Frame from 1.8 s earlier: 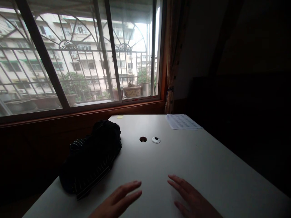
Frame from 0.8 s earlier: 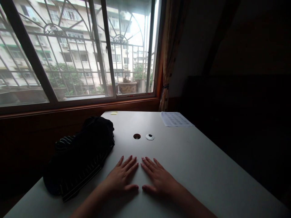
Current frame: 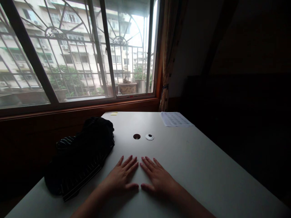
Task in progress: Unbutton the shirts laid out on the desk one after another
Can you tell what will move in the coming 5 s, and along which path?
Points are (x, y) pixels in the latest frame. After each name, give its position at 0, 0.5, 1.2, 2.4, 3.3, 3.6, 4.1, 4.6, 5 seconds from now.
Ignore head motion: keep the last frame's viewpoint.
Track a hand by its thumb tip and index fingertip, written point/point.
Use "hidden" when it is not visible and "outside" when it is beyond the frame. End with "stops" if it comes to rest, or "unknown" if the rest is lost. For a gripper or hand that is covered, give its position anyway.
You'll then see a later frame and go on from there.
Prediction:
black collared polo shirt: (85, 150) (85, 150) (85, 150) (85, 150) (85, 150) (85, 150) (89, 147) (121, 156) (135, 163)

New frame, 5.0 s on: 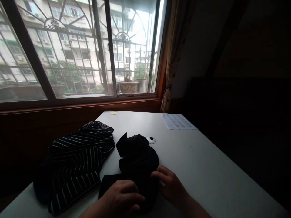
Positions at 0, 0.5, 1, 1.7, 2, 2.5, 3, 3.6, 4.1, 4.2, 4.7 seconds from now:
black collared polo shirt: (135, 170) (148, 175) (145, 172) (153, 172) (153, 174) (157, 178) (162, 182) (160, 183) (152, 180) (150, 182) (146, 181)
left hand: (140, 208)/(146, 201) (127, 177)/(135, 168) (131, 188)/(139, 181) (125, 169)/(124, 156) (115, 157)/(111, 150) (114, 158)/(114, 149) (131, 186)/(138, 179) (117, 158)/(119, 157) (131, 199)/(135, 173) (133, 201)/(139, 183) (110, 158)/(108, 150)
right hand: (157, 180)/(151, 179) (173, 168)/(166, 167) (152, 197)/(141, 177) (158, 201)/(152, 195) (170, 182)/(167, 183) unknown

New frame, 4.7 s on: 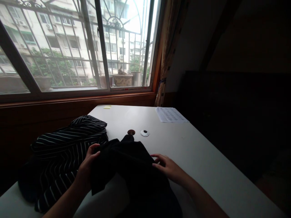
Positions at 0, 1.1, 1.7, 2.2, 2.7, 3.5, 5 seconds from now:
black collared polo shirt: (139, 173) (137, 176) (139, 180) (124, 175) (127, 178) (157, 155) (148, 160)
left hand: (102, 152)/(100, 144) (110, 160)/(112, 144) (107, 158)/(109, 141) (101, 142)/(100, 127) (110, 143)/(108, 122) (110, 123)/(113, 106) (124, 170)/(129, 167)
right hand: (154, 166)/(151, 157) (155, 159)/(154, 158) (159, 169)/(156, 163) (168, 180)/(163, 177) (138, 171)/(134, 157) unknown

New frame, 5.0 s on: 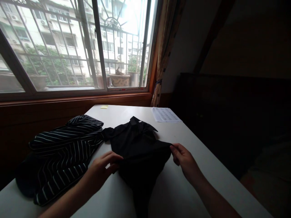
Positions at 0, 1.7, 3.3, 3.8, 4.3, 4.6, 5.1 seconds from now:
black collared polo shirt: (140, 156) (119, 166) (153, 173) (153, 175) (148, 176) (145, 176) (143, 175)
right hand: (170, 147)/(168, 149) (159, 213)/(156, 210) (179, 163)/(178, 158) (174, 172)/(171, 162) (174, 176)/(170, 168) (165, 182)/(162, 176) (153, 197)/(148, 178)

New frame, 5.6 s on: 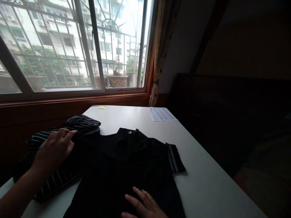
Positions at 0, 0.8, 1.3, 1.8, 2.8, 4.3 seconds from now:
black collared polo shirt: (127, 179) (131, 181) (131, 181) (130, 175) (129, 166) (127, 166)
left hand: (73, 141)/(77, 133) (109, 188)/(116, 172) (114, 172)/(118, 159) (118, 141)/(120, 136) (111, 137)/(113, 134) (121, 142)/(124, 136)
right hand: outside/(123, 214) (154, 189)/(149, 172) (153, 180)/(151, 167) (147, 145)/(146, 139) (153, 143)/(148, 137) (139, 146)/(135, 139)

